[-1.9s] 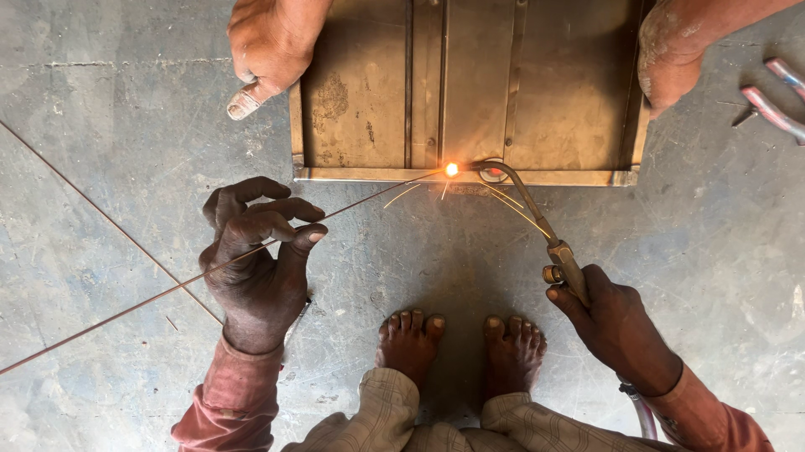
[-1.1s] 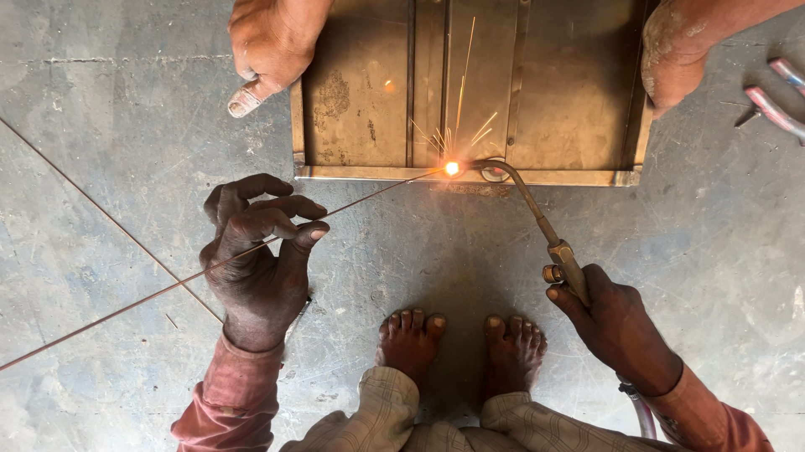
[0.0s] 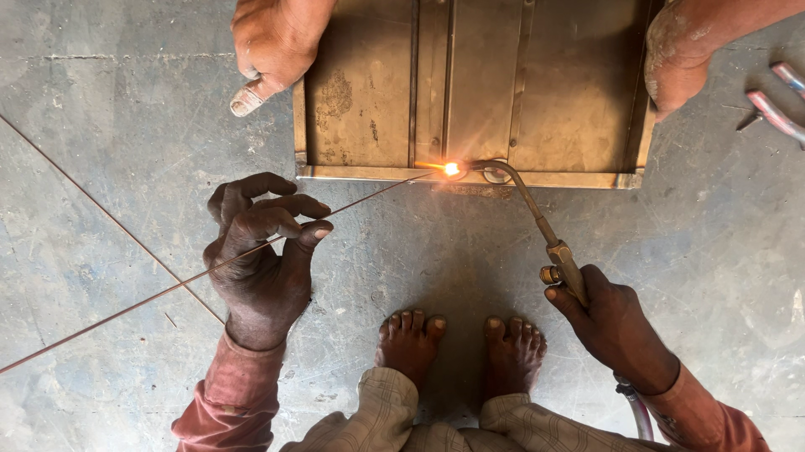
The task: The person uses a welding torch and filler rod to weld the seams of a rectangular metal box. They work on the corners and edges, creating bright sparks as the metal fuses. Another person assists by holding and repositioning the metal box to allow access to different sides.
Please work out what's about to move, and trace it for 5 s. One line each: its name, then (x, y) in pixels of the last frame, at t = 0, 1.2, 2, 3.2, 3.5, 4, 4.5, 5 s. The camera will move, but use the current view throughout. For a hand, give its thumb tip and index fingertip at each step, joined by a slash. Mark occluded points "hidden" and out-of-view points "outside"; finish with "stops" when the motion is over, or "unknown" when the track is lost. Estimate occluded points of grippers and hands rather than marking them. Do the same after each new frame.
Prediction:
brass gas welding torch: (558, 252) (555, 252) (556, 251) (531, 305) (514, 316) (471, 297) (462, 283) (450, 279)
long thin filler rod: (228, 262) (230, 267) (233, 265) (216, 289) (235, 311) (269, 422) (316, 441) outside
left hand: (331, 220)/(301, 226) (435, 336)/(435, 322) (437, 333)/(436, 320) (433, 329)/(435, 317) (432, 329)/(433, 316) (441, 320)/(446, 305) (414, 343)/(411, 332) (399, 323)/(385, 309)
right hand: (551, 293)/(577, 297) (548, 292)/(575, 294) (550, 291)/(576, 295) (527, 346)/(542, 337) (512, 357)/(528, 347) (486, 336)/(497, 321) (481, 320)/(482, 313) (463, 319)/(467, 305)

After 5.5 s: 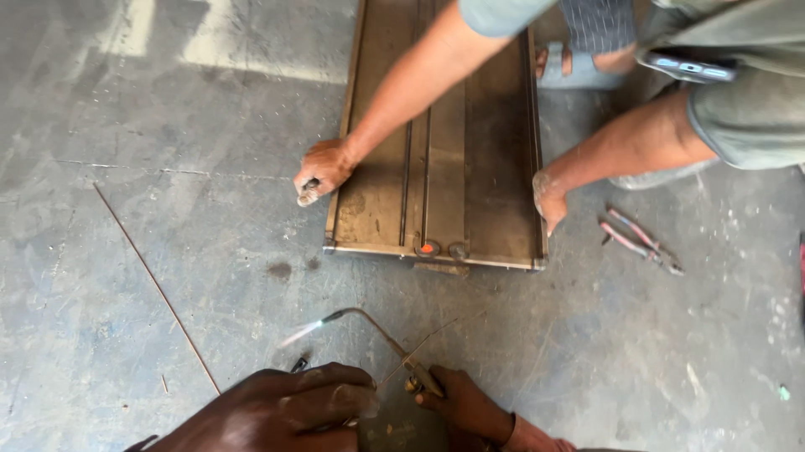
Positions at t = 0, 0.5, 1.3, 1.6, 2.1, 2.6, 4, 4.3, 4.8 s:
brass gas welding torch: (411, 364) (409, 358) (404, 339) (418, 353) (429, 368) (461, 371) (472, 374) stops
long thin filler rod: (377, 385) (397, 372) (427, 346) (403, 328) (132, 385) (131, 443) (181, 442) stops
left hand: outside/(324, 439) outside/(350, 441) (409, 431)/(387, 407) (406, 403)/(362, 399) (357, 405)/(336, 405) (165, 428)/(145, 439) (238, 402)/(222, 410) stops
right hand: (418, 396)/(423, 390) (419, 392)/(428, 386) (417, 382)/(417, 371) (425, 391)/(428, 378) (444, 404)/(456, 393) (476, 413)/(464, 397) (477, 412)/(490, 404) stops

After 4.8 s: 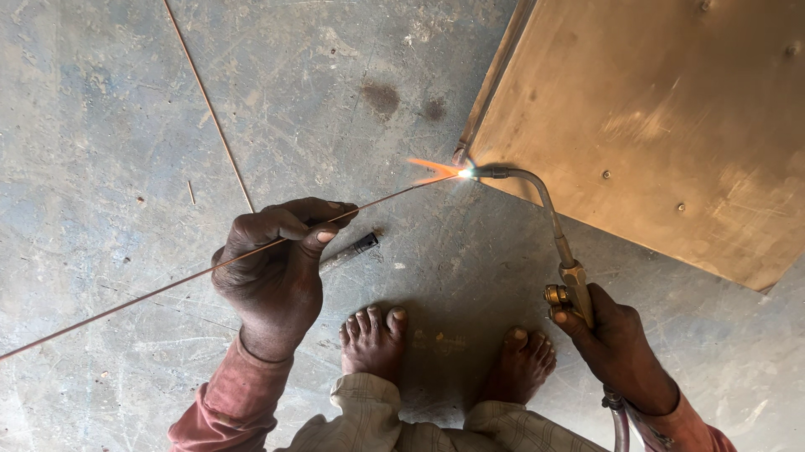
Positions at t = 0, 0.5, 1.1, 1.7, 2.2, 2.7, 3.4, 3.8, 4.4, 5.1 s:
left hand: (328, 227)/(300, 227) (325, 227)/(301, 227) (325, 226)/(298, 225) (326, 228)/(299, 225) (330, 226)/(302, 225) (329, 224)/(304, 225) (333, 225)/(311, 224) (334, 225)/(312, 227) (339, 225)/(318, 224) (335, 228)/(311, 224)

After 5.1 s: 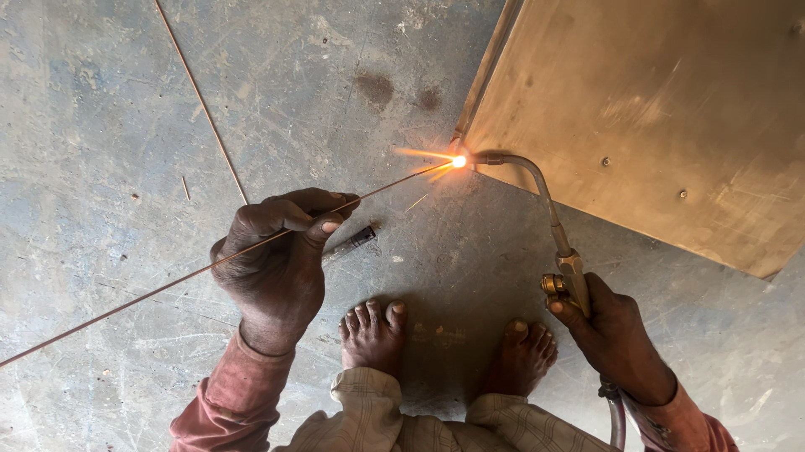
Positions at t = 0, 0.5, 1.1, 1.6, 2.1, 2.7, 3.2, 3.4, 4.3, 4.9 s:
brass gas welding torch: (569, 262) (570, 263) (568, 258) (565, 253) (608, 292) (624, 375) (612, 354) (619, 355) (605, 353) (600, 353)
long thin filler rod: (240, 252) (224, 256) (214, 255) (208, 265) (282, 303) (701, 316) (796, 312) (775, 300) (772, 299) (769, 296)
left hand: (332, 221)/(308, 217) (319, 217)/(289, 223) (307, 214)/(273, 224) (301, 220)/(269, 230) (374, 253)/(341, 249) (701, 305)/(724, 309) (776, 297)/(801, 298) (758, 297)/(773, 293) (757, 295)/(765, 290) (754, 291)/(762, 287)
right hand: (554, 303)/(571, 303) (557, 306)/(570, 302) (553, 300)/(568, 297) (550, 293)/(563, 292) (587, 331)/(583, 313) (605, 397)/(593, 375) (599, 377)/(595, 372) (606, 380)/(602, 369) (594, 377)/(594, 377) (589, 377)/(591, 375)

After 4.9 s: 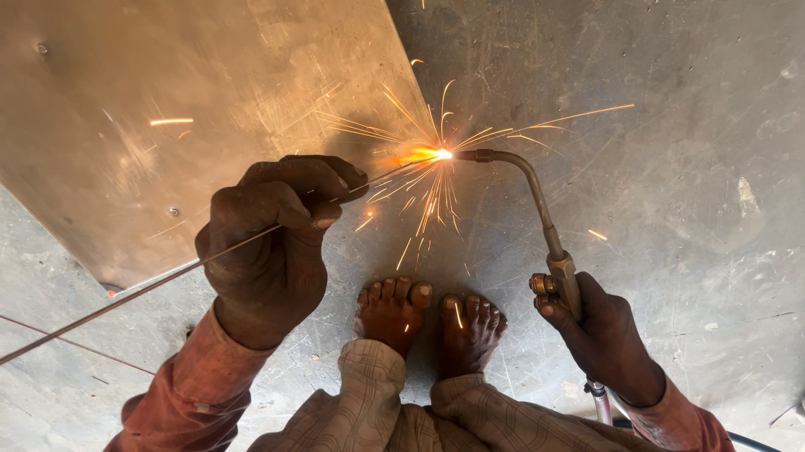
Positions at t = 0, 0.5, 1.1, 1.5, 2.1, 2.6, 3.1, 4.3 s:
brass gas welding torch: (560, 264) (561, 263) (563, 261) (561, 258) (567, 257) (491, 268) (386, 239) (287, 230)
long thin filler rod: (231, 249) (233, 247) (200, 265) (164, 266) (163, 265) (117, 359) outside hidden
left hand: (334, 202)/(299, 206) (338, 200)/(305, 202) (308, 213)/(284, 230) (338, 230)/(315, 233) (420, 285)/(417, 283) (414, 291)/(418, 278) (350, 276)/(349, 267) (288, 227)/(299, 209)
right hand: (544, 306)/(559, 298) (543, 305)/(558, 300) (545, 303)/(558, 293) (544, 302)/(561, 296) (547, 300)/(563, 294) (481, 311)/(487, 283) (388, 279)/(394, 261) outside

